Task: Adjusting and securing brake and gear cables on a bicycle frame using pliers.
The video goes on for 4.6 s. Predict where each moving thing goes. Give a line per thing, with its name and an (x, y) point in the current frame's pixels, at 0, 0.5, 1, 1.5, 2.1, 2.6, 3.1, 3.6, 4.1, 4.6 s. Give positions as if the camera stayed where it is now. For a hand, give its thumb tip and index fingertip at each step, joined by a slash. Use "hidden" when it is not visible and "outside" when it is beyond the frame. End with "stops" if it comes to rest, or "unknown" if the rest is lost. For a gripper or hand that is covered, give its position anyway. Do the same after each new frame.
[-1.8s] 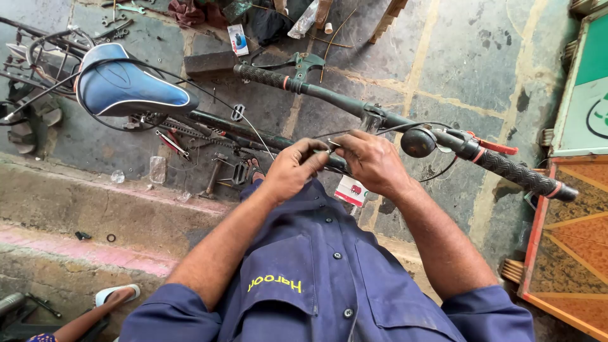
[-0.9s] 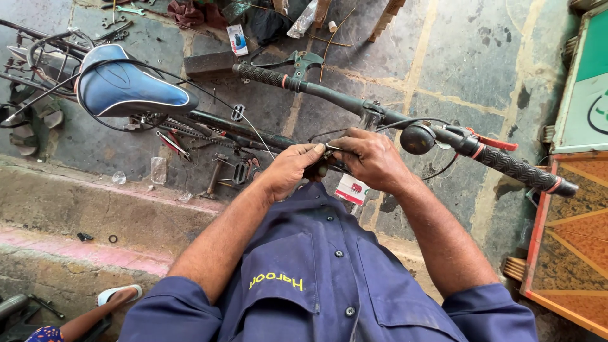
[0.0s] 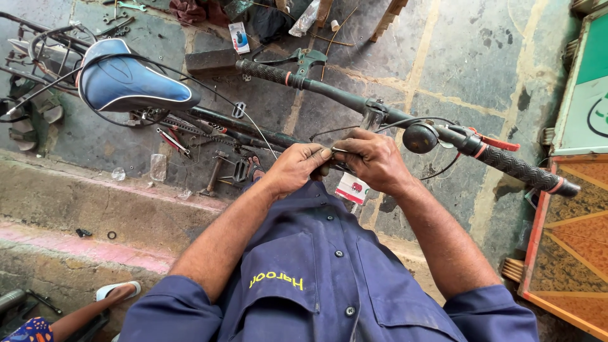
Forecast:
thin worn brake cable: (420, 118) (420, 117) (420, 120) (430, 121) (428, 116) (428, 111) (466, 168) (376, 184) hidden hidden
left hand: (330, 152)/(329, 168) (331, 150)/(338, 166) (337, 160)/(336, 143) (328, 160)/(323, 148) (332, 167)/(328, 155) (327, 164)/(325, 153) (286, 157)/(291, 154) (258, 168)/(263, 178) (205, 98)/(201, 106) (224, 105)/(200, 82)
right hand: (338, 156)/(336, 147) (341, 157)/(337, 150) (342, 153)/(341, 145) (349, 154)/(348, 141) (340, 164)/(340, 156) (343, 164)/(347, 161) (400, 119)/(399, 101) (384, 188)/(383, 175) (378, 181)/(379, 177) (360, 169)/(365, 167)

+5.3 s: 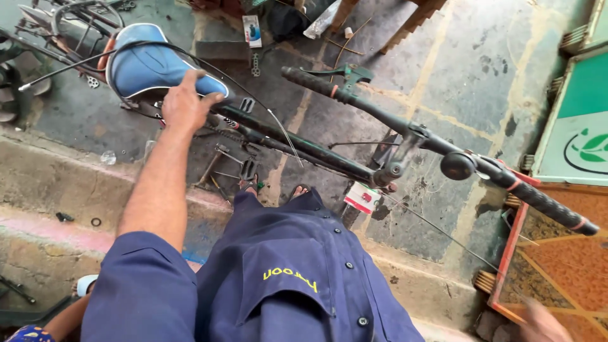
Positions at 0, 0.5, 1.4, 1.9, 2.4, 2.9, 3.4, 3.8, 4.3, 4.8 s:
long black brake cable with silver inner wire: (161, 44) (161, 44) (161, 44) (161, 44) (142, 61) (239, 139) (236, 147) (240, 146) (275, 135) (274, 152)
thin worn brake cable: (447, 236) outside (276, 56) stops
left hand: (221, 100)/(200, 76) (215, 119)/(187, 97) (238, 183)/(242, 175) (169, 134)/(178, 146) (137, 75)/(111, 60) (203, 131)/(205, 132) (224, 145)/(226, 142) (193, 126)/(197, 127) (189, 127)/(192, 123) (192, 140)/(198, 131)
right hand: (520, 292)/(504, 283) outside (380, 220)/(382, 212) (291, 185)/(295, 177) (261, 163)/(263, 154) (286, 179)/(302, 160) (239, 162)/(250, 130) (287, 176)/(289, 159) (358, 210)/(354, 204) (260, 178)/(262, 184)

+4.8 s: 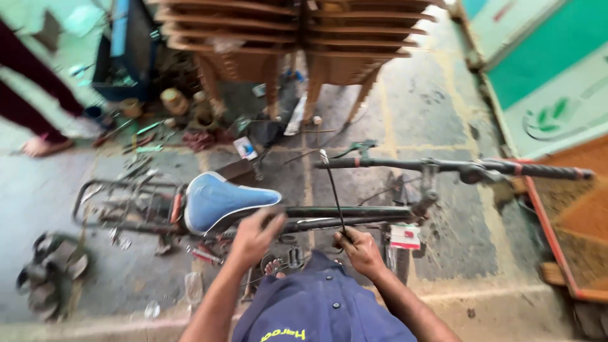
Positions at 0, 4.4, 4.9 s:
long black brake cable with silver inner wire: (339, 209) hidden (312, 162)
left hand: (283, 219)/(281, 214) (231, 190)/(211, 177) (285, 202)/(286, 187)

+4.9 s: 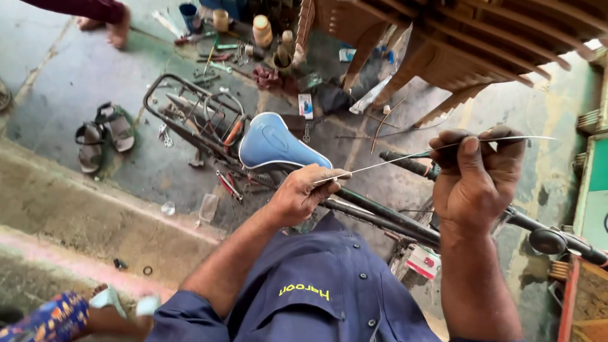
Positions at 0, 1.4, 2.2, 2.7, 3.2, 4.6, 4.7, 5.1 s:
long black brake cable with silver inner wire: (389, 161) (366, 183) (372, 190) (379, 197) (373, 197) (372, 198) (373, 201) (367, 210)
left hand: (338, 187)/(347, 172) (347, 194)/(348, 186) (358, 205)/(354, 201) (361, 210)/(355, 206) (355, 213)/(346, 211) (353, 215)/(342, 213) (356, 216)/(343, 214) (361, 223)/(350, 220)
right hand: (473, 142)/(486, 140) (361, 182)/(361, 176) (424, 181)/(408, 178) (405, 184)/(399, 186) (435, 177)/(416, 178) (407, 187)/(398, 188) (378, 197)/(371, 195) (376, 209)/(370, 204)

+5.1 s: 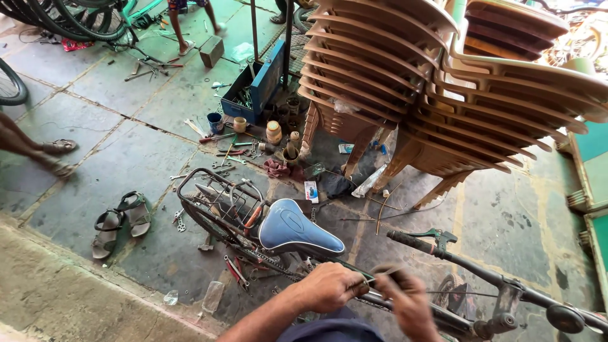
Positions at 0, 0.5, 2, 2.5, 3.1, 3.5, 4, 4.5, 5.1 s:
long black brake cable with silver inner wire: (372, 279) (388, 281) (463, 299) (438, 268) (433, 246) (426, 237) (427, 235) (430, 235) (429, 243)
left hand: (367, 291)/(357, 289) (381, 290)/(371, 288) (434, 252)/(446, 238) (411, 223)/(418, 218) (410, 216)/(414, 209) (412, 221)/(417, 216) (419, 232)/(421, 226) (425, 235)/(426, 231) (432, 243)/(432, 236)
right hand: (380, 279)/(375, 274) (401, 279)/(397, 277) (458, 299)/(456, 282) (428, 268)/(429, 248) (427, 251)/(425, 231) (424, 243)/(425, 228) (426, 237)/(431, 228) (428, 239)/(429, 230) (433, 254)/(435, 246)

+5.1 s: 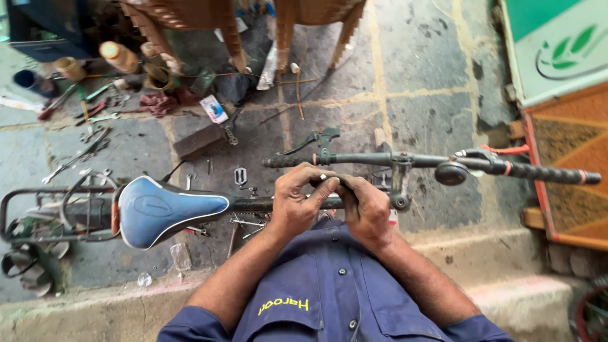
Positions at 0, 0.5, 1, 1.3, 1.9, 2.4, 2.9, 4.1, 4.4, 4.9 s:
long black brake cable with silver inner wire: (334, 181) (439, 263) (396, 185) (375, 165) (352, 151) stops
black bicycle with blue saddle: (258, 204) (258, 204) (278, 198) (272, 197) (266, 198) (272, 202) stops
left hand: (335, 183)/(334, 174) (330, 165)/(329, 158) (354, 160)/(351, 151) (344, 145)/(340, 134) (329, 139)/(325, 124) (319, 136)/(321, 131) (322, 138)/(325, 139) (318, 139)/(322, 137) stops
right hand: (343, 186)/(342, 178) (465, 220)/(465, 214) (410, 171)/(398, 168) (374, 163)/(371, 163) (343, 148)/(342, 150) (338, 149)/(337, 150) (341, 149)/(341, 151) (351, 150)/(351, 153) (341, 151)/(345, 156) (347, 148)/(354, 155)

